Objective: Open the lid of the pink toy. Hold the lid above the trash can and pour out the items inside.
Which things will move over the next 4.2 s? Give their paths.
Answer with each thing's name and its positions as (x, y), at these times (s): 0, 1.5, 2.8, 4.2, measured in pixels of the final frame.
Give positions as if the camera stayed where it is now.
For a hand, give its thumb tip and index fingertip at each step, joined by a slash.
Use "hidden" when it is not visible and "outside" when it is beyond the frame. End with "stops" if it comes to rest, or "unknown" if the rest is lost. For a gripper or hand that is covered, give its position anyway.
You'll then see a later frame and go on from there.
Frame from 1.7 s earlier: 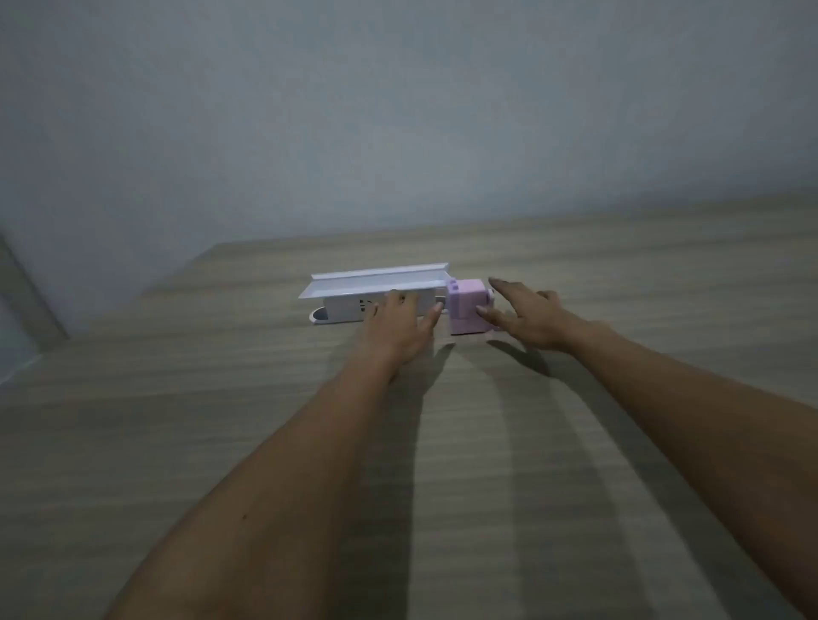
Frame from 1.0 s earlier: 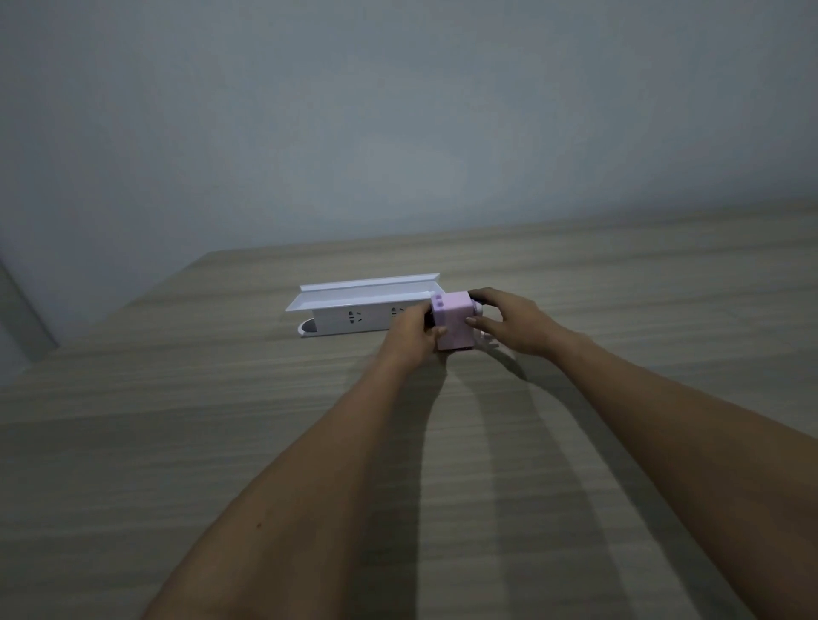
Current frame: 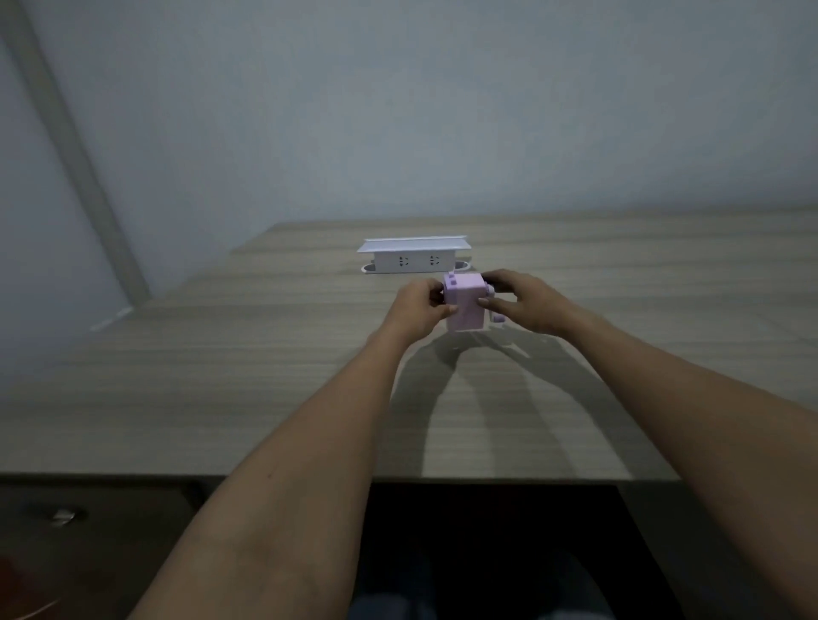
pink toy body (crank pencil sharpener): (465, 300) (461, 321) (466, 325) hidden
small translucent pink drawer (lid): hidden (438, 328) (563, 249) outside
left hand: (451, 311)/(449, 301) (439, 346)/(429, 312) (548, 267)/(526, 220) outside
right hand: (483, 301)/(477, 279) (471, 319)/(468, 300) (582, 265)/(580, 243) outside

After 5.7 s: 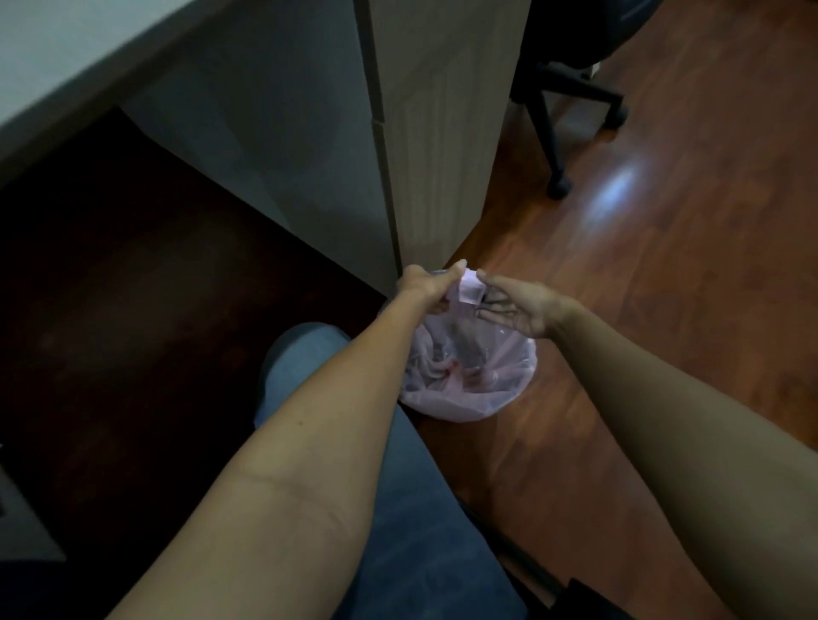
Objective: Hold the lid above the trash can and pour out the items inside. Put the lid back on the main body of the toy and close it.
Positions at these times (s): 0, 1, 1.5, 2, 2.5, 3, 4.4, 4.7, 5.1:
small translucent pink drawer (lid): (468, 286) (472, 291) (462, 270) (474, 172) outside hidden outside outside outside
left hand: (467, 263)/(448, 290) (472, 268)/(451, 289) (453, 272)/(446, 281) (459, 202)/(445, 170) outside unknown
right hand: (474, 276)/(475, 288) (479, 276)/(483, 289) (473, 266)/(470, 271) (493, 198)/(489, 164) outside unknown

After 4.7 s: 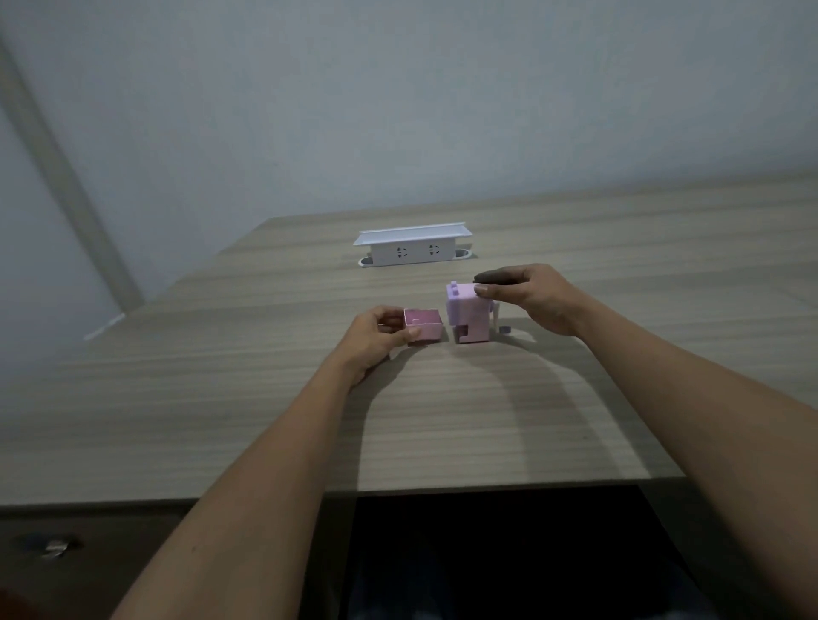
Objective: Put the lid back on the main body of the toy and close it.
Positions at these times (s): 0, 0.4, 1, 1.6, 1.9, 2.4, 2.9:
pink toy body (crank pencil sharpener): (469, 312) (470, 312) (468, 313) (467, 312) (476, 301) (484, 252) (476, 256)
small translucent pink drawer (lid): (423, 325) (430, 328) (440, 325) hidden hidden hidden hidden
left hand: (416, 336)/(405, 318) (420, 340)/(411, 324) (442, 338)/(429, 320) (462, 313)/(442, 290) (471, 299)/(462, 279) (481, 246)/(472, 233) (471, 254)/(464, 243)
right hand: (478, 289)/(474, 280) (480, 291)/(476, 280) (480, 291)/(477, 280) (490, 300)/(488, 285) (494, 298)/(490, 282) (499, 242)/(496, 231) (488, 245)/(487, 237)

